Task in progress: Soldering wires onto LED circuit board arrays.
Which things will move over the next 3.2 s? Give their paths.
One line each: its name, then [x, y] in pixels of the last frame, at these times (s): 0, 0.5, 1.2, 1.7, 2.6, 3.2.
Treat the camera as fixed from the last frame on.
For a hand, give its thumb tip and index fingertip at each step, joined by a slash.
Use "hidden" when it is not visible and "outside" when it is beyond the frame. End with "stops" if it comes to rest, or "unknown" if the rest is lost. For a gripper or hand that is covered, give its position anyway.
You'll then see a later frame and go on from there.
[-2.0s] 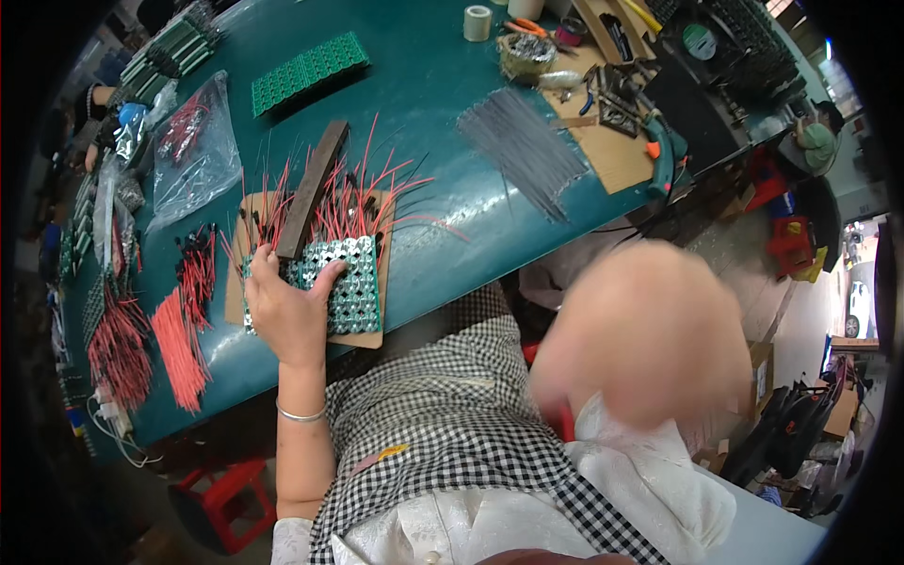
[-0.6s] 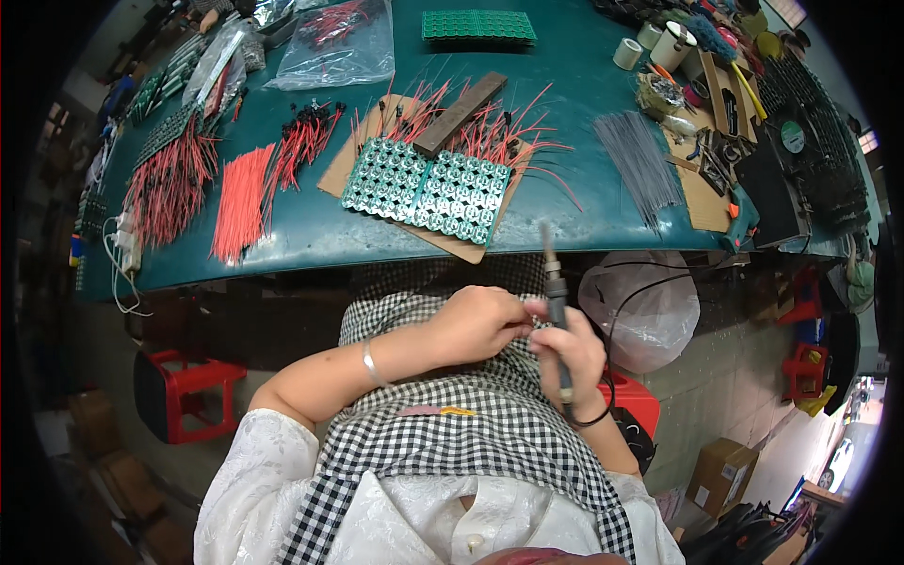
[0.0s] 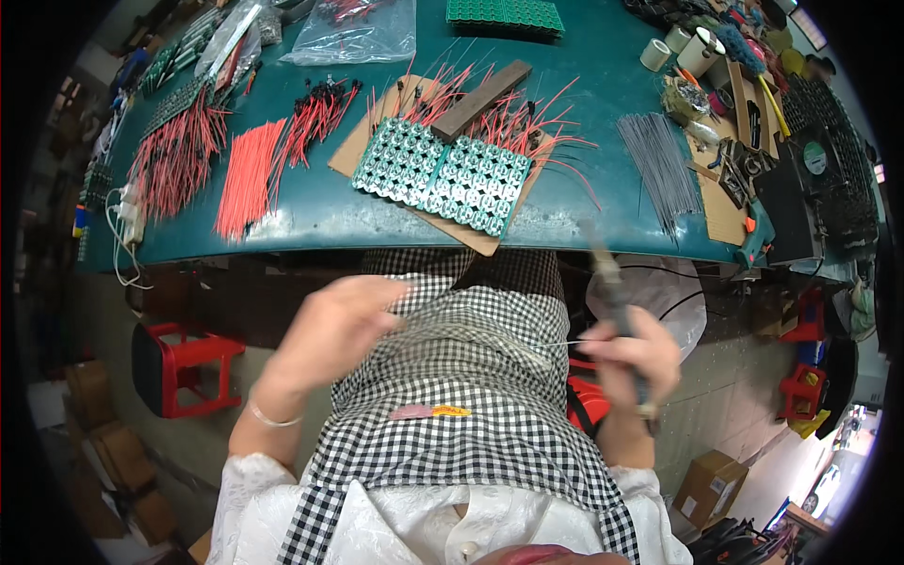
soldering iron: [620, 316] [637, 302] [618, 240] [574, 304] [568, 294] [569, 287]
thin solder wire: [487, 336] [499, 313] [486, 246] [480, 246] [483, 243] [491, 248]
left hand: [394, 322]/[404, 290] [422, 308]/[426, 309] [467, 255]/[464, 238] [459, 255]/[462, 239] [465, 254]/[471, 236] [470, 261]/[475, 246]
right hand: [583, 345]/[593, 344] [600, 318]/[611, 322] [638, 289]/[618, 251] [549, 327]/[575, 293] [550, 316]/[570, 290] [558, 309]/[575, 280]

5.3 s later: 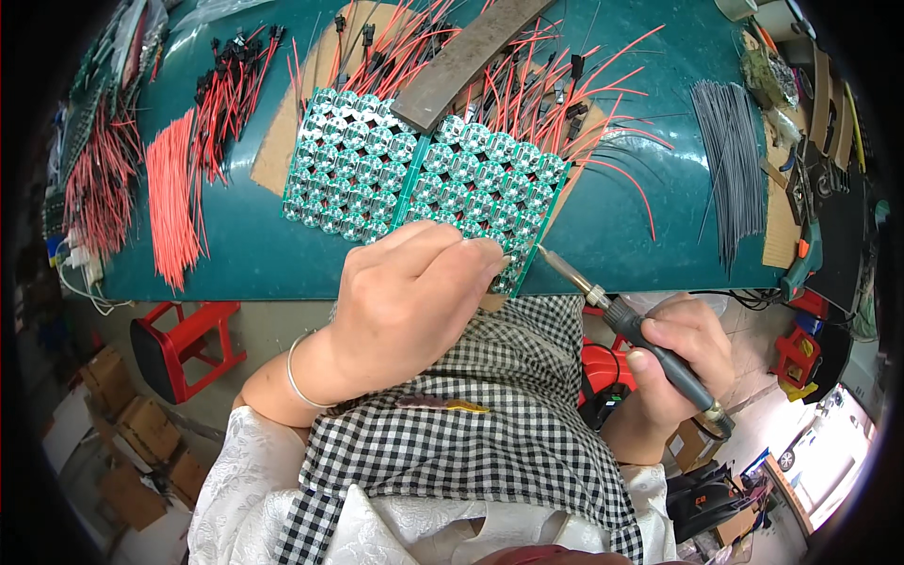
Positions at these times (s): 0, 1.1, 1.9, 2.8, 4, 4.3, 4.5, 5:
soldering iron: [636, 331] [662, 312] [651, 302] [631, 347] [655, 319] [656, 296] [658, 286] [647, 281]
thin solder wire: [510, 258] [509, 237] [526, 229] [509, 255] [523, 228] [532, 211] [539, 200] [546, 195]
left hand: [482, 263]/[491, 256] [488, 240]/[492, 239] [496, 237]/[505, 223] [480, 265]/[485, 257] [490, 236]/[500, 225] [502, 219]/[510, 207] [510, 211]/[519, 200] [510, 212]/[523, 196]
right hand: [615, 357]/[644, 326] [649, 346]/[673, 309] [627, 329]/[657, 300] [611, 367]/[644, 347] [641, 344]/[672, 321] [637, 316]/[667, 288] [636, 306]/[667, 276] [627, 300]/[656, 274]

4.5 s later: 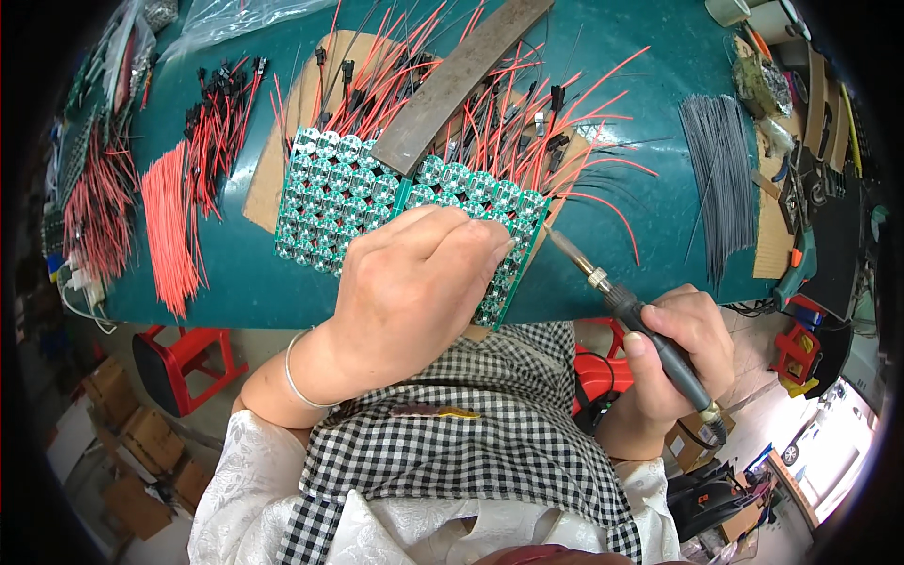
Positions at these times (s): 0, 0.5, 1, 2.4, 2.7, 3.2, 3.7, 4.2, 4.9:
soldering iron: [636, 318] [624, 315] [635, 302] [532, 416] [521, 417] [522, 424] [568, 339] [560, 310] [602, 300]
thin solder wire: [517, 239] [524, 232] [533, 226] [469, 327] [473, 319] [463, 326] [259, 235] [276, 230] [284, 263]
green LED circuit boards with wires on cardboard backing: [403, 199] [403, 199] [403, 199] [403, 199] [403, 199] [403, 199] [419, 197] [421, 196] [444, 208]
left hand: [490, 249]/[496, 241] [490, 249]/[501, 235] [500, 236]/[515, 224] [445, 332]/[447, 329] [454, 326]/[457, 322] [439, 323]/[438, 325] [264, 223]/[258, 220] [284, 217]/[276, 217] [290, 251]/[280, 244]
right hand: [615, 337]/[645, 310] [605, 333]/[633, 309] [614, 325]/[639, 298] [517, 415]/[530, 420] [511, 418]/[520, 422] [513, 429]/[523, 433] [481, 356]/[504, 360] [482, 326]/[508, 325] [535, 305]/[560, 296]

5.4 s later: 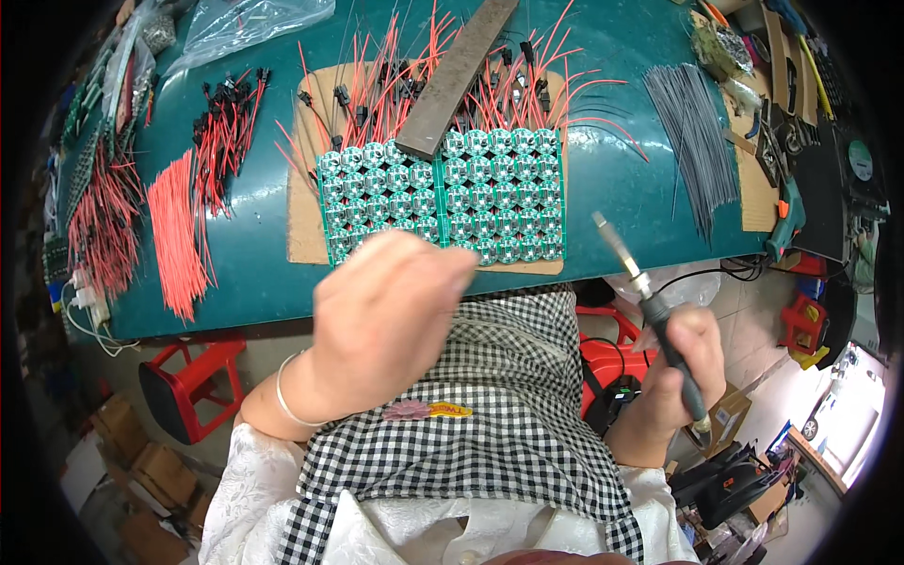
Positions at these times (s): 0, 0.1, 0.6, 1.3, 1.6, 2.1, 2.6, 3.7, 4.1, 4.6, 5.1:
soldering iron: [658, 316] [632, 339] [613, 322] [603, 322] [654, 315] [626, 289] [610, 292] [616, 265] [630, 270] [635, 244] [619, 239]
thin solder wire: [479, 255] [527, 257] [534, 245] [543, 247] [526, 239] [545, 216] [544, 218] [533, 195] [521, 198] [531, 176] [530, 170]
left hand: [443, 275]/[456, 260] [487, 271]/[501, 259] [509, 261]/[522, 245] [517, 255]/[525, 248] [495, 244]/[502, 237] [516, 233]/[524, 219] [518, 229]/[522, 221] [510, 212]/[516, 198] [498, 207]/[503, 197] [502, 190]/[510, 174] [501, 187]/[508, 173]
right hand: [643, 381]/[662, 323] [620, 360]/[646, 330] [599, 331]/[626, 305] [583, 340]/[613, 310] [636, 333]/[662, 304] [608, 303]/[634, 273] [593, 308]/[620, 281] [597, 283]/[623, 251] [613, 281]/[637, 249] [620, 258]/[643, 230] [599, 255]/[626, 218]

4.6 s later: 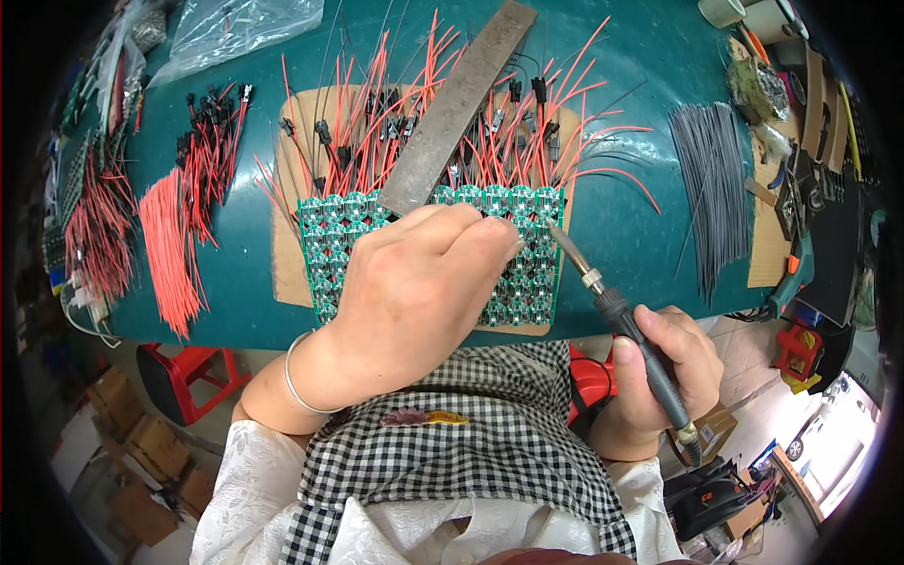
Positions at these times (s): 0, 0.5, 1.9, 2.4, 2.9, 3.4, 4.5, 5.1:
soldering iron: [626, 325] [609, 321] [642, 308] [640, 293] [633, 296] [656, 315] [643, 315] [668, 352]
thin solder wire: [525, 240] [526, 230] [519, 236] [527, 226] [527, 223] [505, 262] [526, 252] [508, 289]
left hand: [493, 250]/[502, 240] [493, 245]/[500, 235] [484, 249]/[491, 235] [492, 240]/[498, 230] [496, 239]/[502, 227] [475, 269]/[482, 261] [493, 268]/[503, 253] [477, 292]/[484, 286]
right hand: [608, 335]/[638, 313] [587, 330]/[621, 304] [627, 321]/[652, 290] [629, 308]/[648, 275] [622, 310]/[641, 277] [649, 329]/[674, 295] [630, 333]/[648, 295] [657, 368]/[676, 332]

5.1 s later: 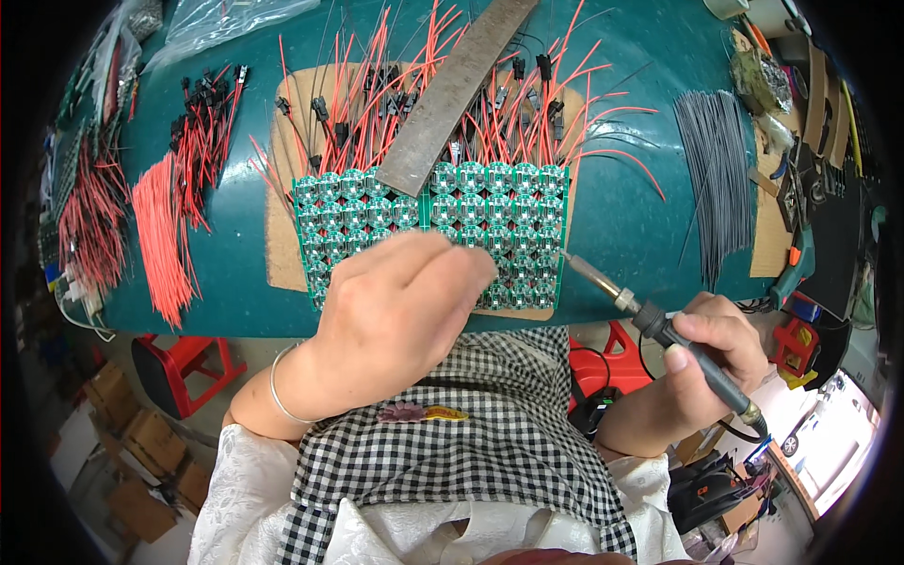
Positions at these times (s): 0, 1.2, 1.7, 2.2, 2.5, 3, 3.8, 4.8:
soldering iron: [670, 336] [633, 330] [641, 366] [622, 353] [627, 354] [629, 348] [624, 382] [616, 373]
thin solder wire: [500, 271] [522, 256] [502, 310] [513, 289] [512, 289] [519, 284] [505, 321] [520, 306]
left hand: [468, 275]/[475, 269] [490, 267]/[498, 257] [468, 312]/[476, 308] [479, 300]/[488, 292] [478, 295]/[486, 292] [487, 292]/[494, 287] [475, 326]/[482, 321] [488, 315]/[498, 309]
right hand: [658, 353]/[678, 315] [616, 346]/[631, 310] [630, 377]/[651, 347] [609, 366]/[627, 338] [615, 366]/[634, 340] [614, 364]/[629, 331] [610, 393]/[630, 365] [604, 388]/[622, 359]

